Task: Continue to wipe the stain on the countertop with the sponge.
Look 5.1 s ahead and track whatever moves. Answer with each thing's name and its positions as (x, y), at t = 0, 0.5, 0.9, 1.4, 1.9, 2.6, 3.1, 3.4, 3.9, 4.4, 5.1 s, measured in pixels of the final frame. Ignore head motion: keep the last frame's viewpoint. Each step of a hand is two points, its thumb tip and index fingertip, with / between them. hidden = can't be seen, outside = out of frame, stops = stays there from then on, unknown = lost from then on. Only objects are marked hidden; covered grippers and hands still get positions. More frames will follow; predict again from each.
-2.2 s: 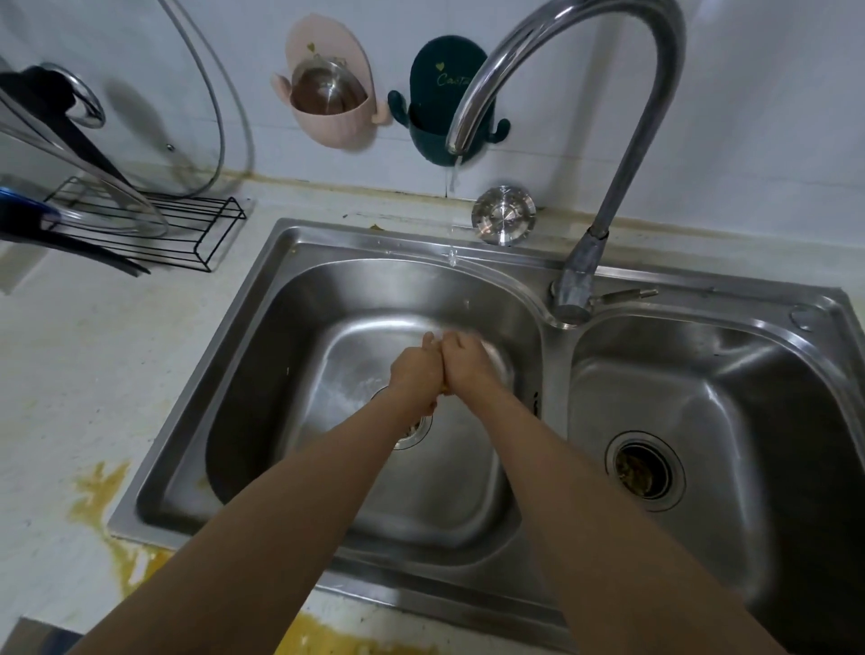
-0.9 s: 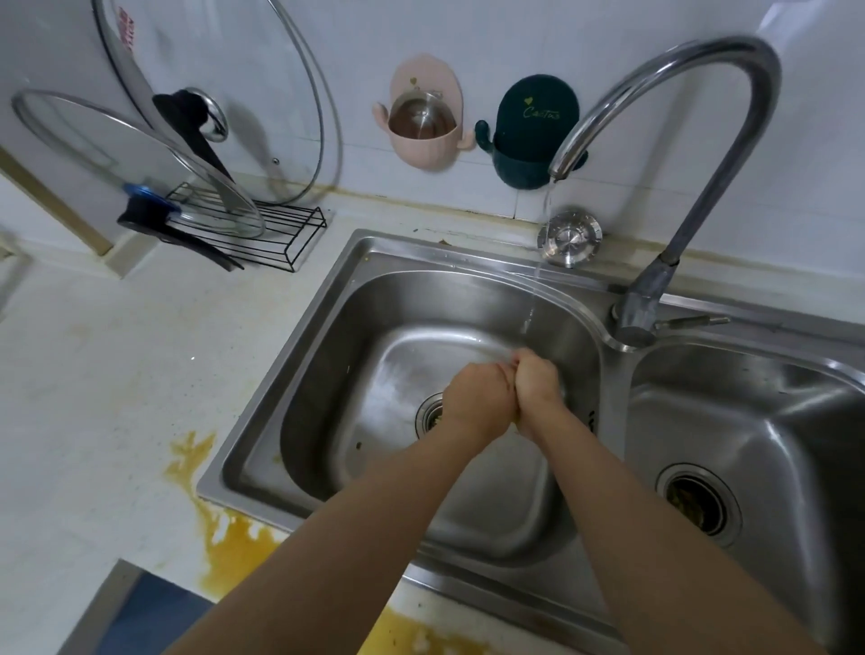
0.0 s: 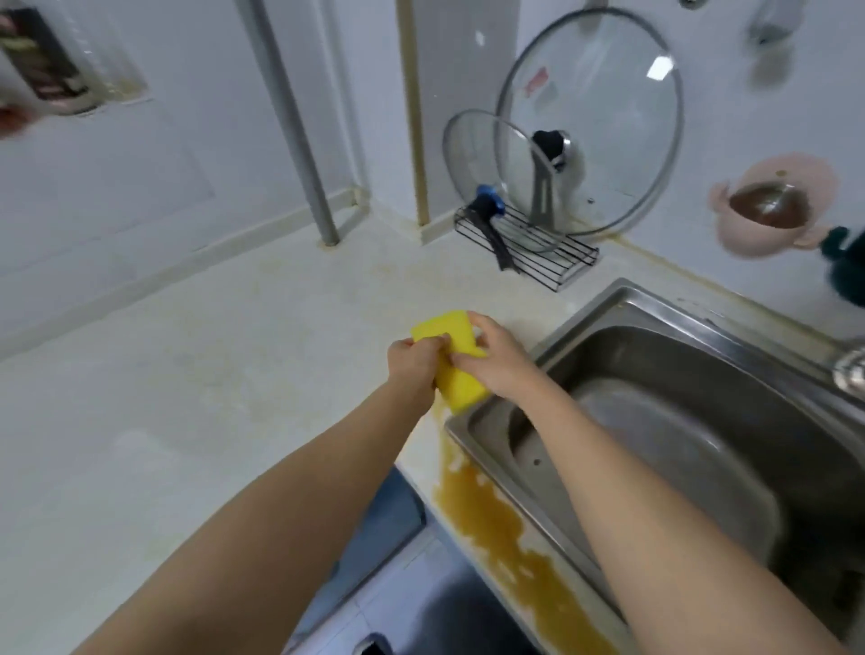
yellow sponge: (454, 357) (335, 342) (400, 284) (361, 265) (368, 270) (291, 300) (271, 280) (211, 294) (233, 297) (152, 389) (135, 446)
left hand: (448, 345)/(439, 348) (333, 326)/(324, 333) (357, 292)/(354, 285) (358, 298)/(337, 278) (353, 300)/(330, 279) (232, 346)/(191, 336) (239, 321)/(200, 303) (239, 324)/(200, 303) (191, 369)/(138, 349) (169, 408)/(122, 383) (143, 472)/(94, 436)
right hand: (444, 353)/(462, 314) (335, 334)/(342, 328) (393, 294)/(401, 277) (357, 275)/(356, 263) (376, 281)/(363, 265) (305, 307)/(291, 294) (286, 286)/(268, 277) (223, 299)/(204, 297) (251, 297)/(240, 292) (154, 397)/(155, 390) (136, 459)/(151, 444)

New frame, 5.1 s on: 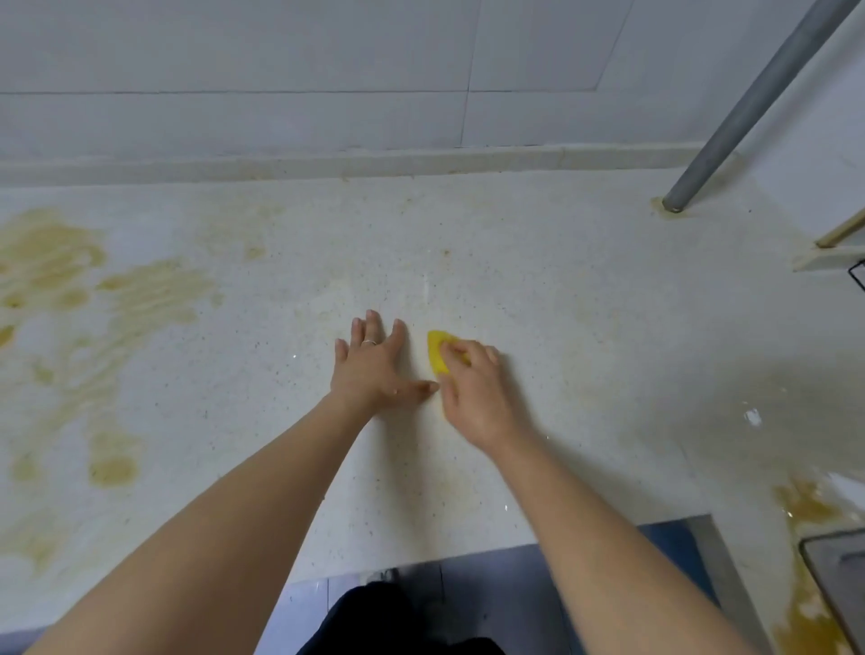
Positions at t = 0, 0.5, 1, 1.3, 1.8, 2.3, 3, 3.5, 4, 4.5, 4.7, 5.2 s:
yellow sponge: (442, 352) (502, 381) (377, 467) (413, 459) (312, 405) (250, 422) (220, 457) (333, 320) (209, 280) (298, 234) (224, 221) (289, 185)
left hand: (434, 380)/(395, 312) (388, 423)/(347, 355) (390, 424)/(352, 358) (379, 430)/(354, 366) (225, 418)/(203, 359) (217, 414)/(204, 357) (210, 422)/(198, 365) (212, 348)/(193, 298) (212, 306)/(183, 260) (193, 269)/(161, 216) stops
right hand: (448, 372)/(447, 353) (513, 397)/(509, 374) (385, 502)/(387, 465) (410, 489)/(420, 450) (322, 435)/(317, 396) (250, 456)/(265, 426) (224, 490)/(229, 450) (336, 342)/(345, 320) (223, 296)/(217, 277) (302, 252)/(305, 230) (231, 242)/(233, 221) (290, 204)/(294, 181)

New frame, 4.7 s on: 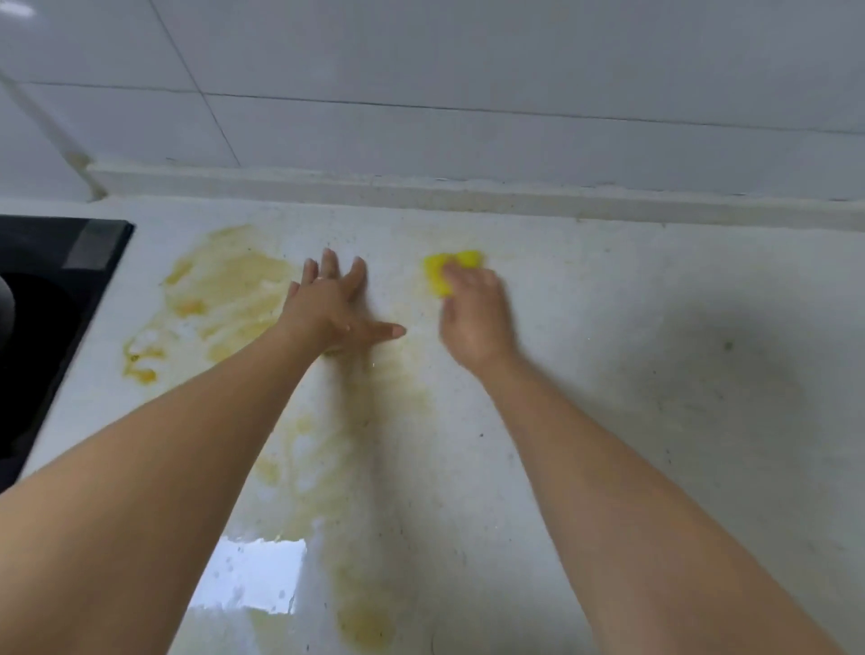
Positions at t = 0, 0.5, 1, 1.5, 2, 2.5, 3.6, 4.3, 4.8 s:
yellow sponge: (447, 271) (519, 227) (484, 252) (307, 274) (306, 234) (316, 258) (349, 324) (398, 365) (298, 452)
left hand: (404, 327)/(358, 252) (404, 329)/(361, 252) (404, 328)/(359, 251) (277, 307)/(229, 238) (268, 310)/(236, 242) (267, 310)/(235, 242) (285, 382)/(249, 290) (284, 382)/(245, 291) (302, 493)/(265, 387)
right hand: (459, 302)/(452, 269) (521, 253)/(522, 220) (484, 282)/(478, 250) (321, 302)/(308, 275) (319, 257)/(318, 225) (315, 287)/(324, 264) (355, 363)/(350, 322) (391, 406)/(407, 359) (311, 508)/(305, 450)

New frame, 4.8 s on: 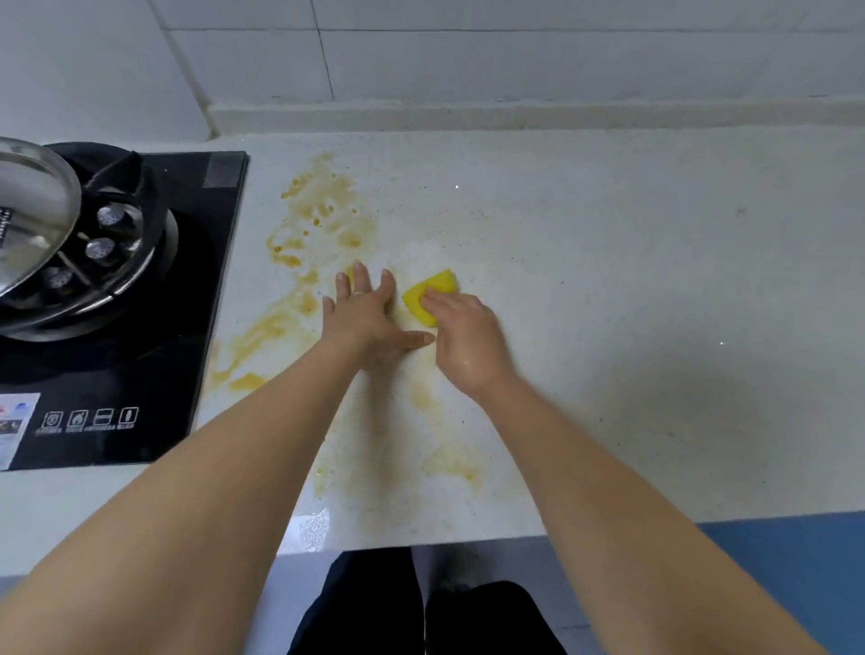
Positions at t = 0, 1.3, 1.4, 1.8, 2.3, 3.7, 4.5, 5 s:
yellow sponge: (428, 297) (537, 327) (437, 363) (435, 381) (433, 395) (621, 440) (510, 432) (230, 416)
left hand: (430, 334)/(385, 263) (417, 382)/(359, 311) (422, 399)/(363, 331) (421, 407)/(368, 333) (420, 409)/(368, 333) (452, 461)/(405, 383) (413, 444)/(369, 376) (184, 413)/(140, 366)
right hand: (447, 332)/(428, 301) (547, 363)/(539, 322) (458, 396)/(437, 362) (459, 424)/(437, 383) (456, 431)/(432, 383) (632, 489)/(620, 433) (519, 471)/(505, 418) (242, 453)/(231, 407)

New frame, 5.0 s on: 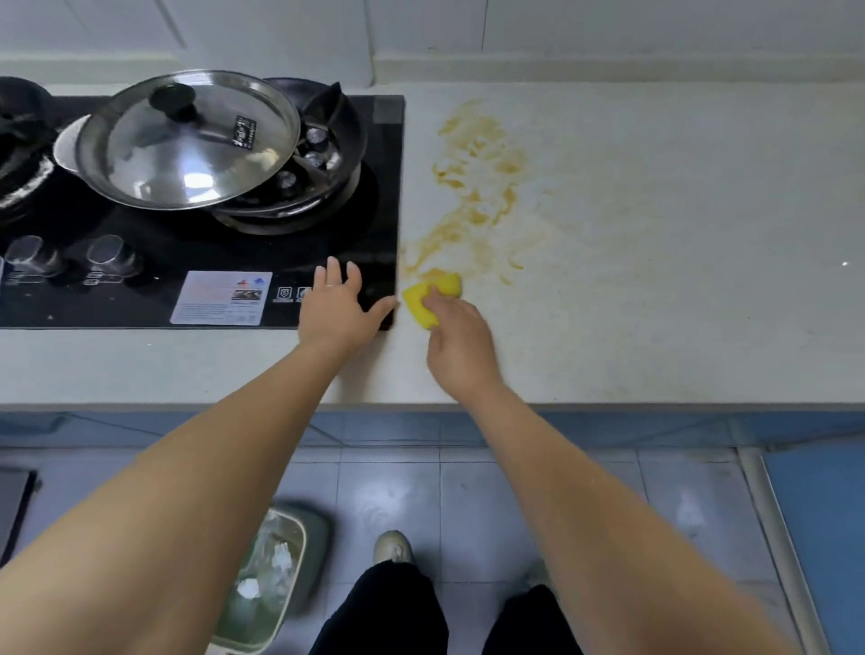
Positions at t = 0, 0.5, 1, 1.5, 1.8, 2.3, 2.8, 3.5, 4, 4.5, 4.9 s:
yellow sponge: (430, 296) (516, 286) (525, 313) (455, 326) (419, 329) (519, 291) (420, 253) (410, 259) (442, 235) (481, 185) (450, 201)
left hand: (390, 292)/(347, 257) (389, 293)/(349, 254) (391, 291)/(349, 255) (392, 293)/(349, 254) (393, 295)/(350, 255) (392, 292)/(351, 255) (389, 249)/(362, 219) (386, 248)/(363, 219) (394, 241)/(364, 214) (400, 232)/(365, 208) (398, 228)/(365, 206)
right hand: (441, 325)/(427, 290) (525, 317)/(521, 276) (527, 352)/(525, 310) (476, 352)/(463, 317) (433, 364)/(416, 323) (522, 323)/(526, 283) (438, 280)/(428, 247) (427, 284)/(409, 267) (460, 256)/(446, 224) (496, 206)/(482, 182) (469, 217)/(447, 196)

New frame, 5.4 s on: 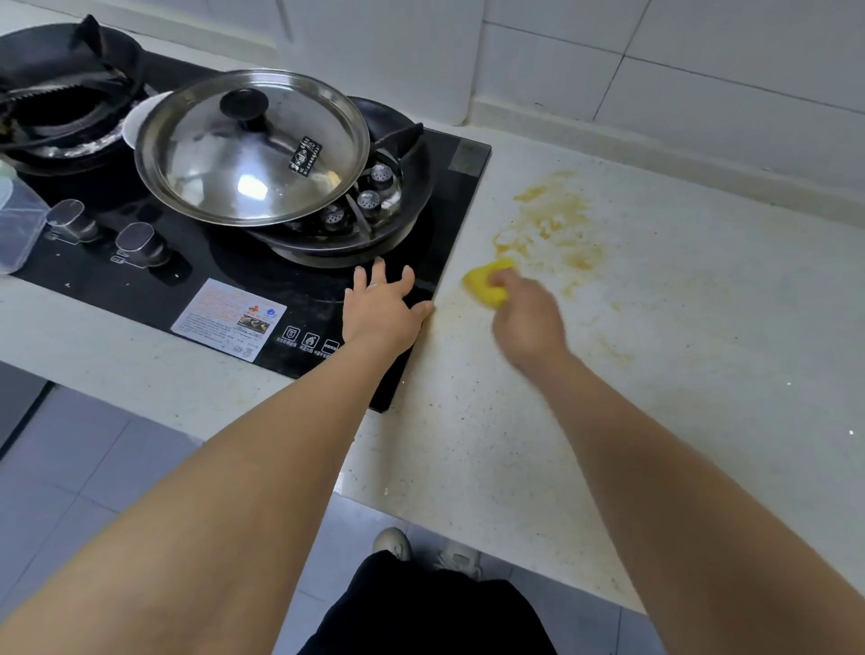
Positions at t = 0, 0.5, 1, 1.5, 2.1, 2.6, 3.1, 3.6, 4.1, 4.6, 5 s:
yellow sponge: (488, 281) (451, 301) (530, 252) (545, 236) (588, 238) (584, 232) (548, 228) (586, 181) (524, 189) (548, 190) (537, 217)
left hand: (427, 296)/(407, 261) (425, 292)/(408, 261) (451, 257)/(439, 229) (439, 251)/(438, 227) (502, 261)/(470, 228) (538, 273)/(485, 224) (540, 273)/(484, 230) (541, 272)/(485, 219) (544, 270)/(490, 229) (545, 271)/(486, 222) (543, 275)/(483, 226)
right hand: (514, 309)/(492, 279) (464, 337)/(443, 304) (533, 283)/(527, 247) (557, 259)/(548, 232) (597, 265)/(590, 233) (599, 260)/(589, 226) (562, 261)/(542, 228) (596, 206)/(584, 173) (543, 204)/(519, 187) (569, 206)/(544, 193) (559, 233)/(533, 218)

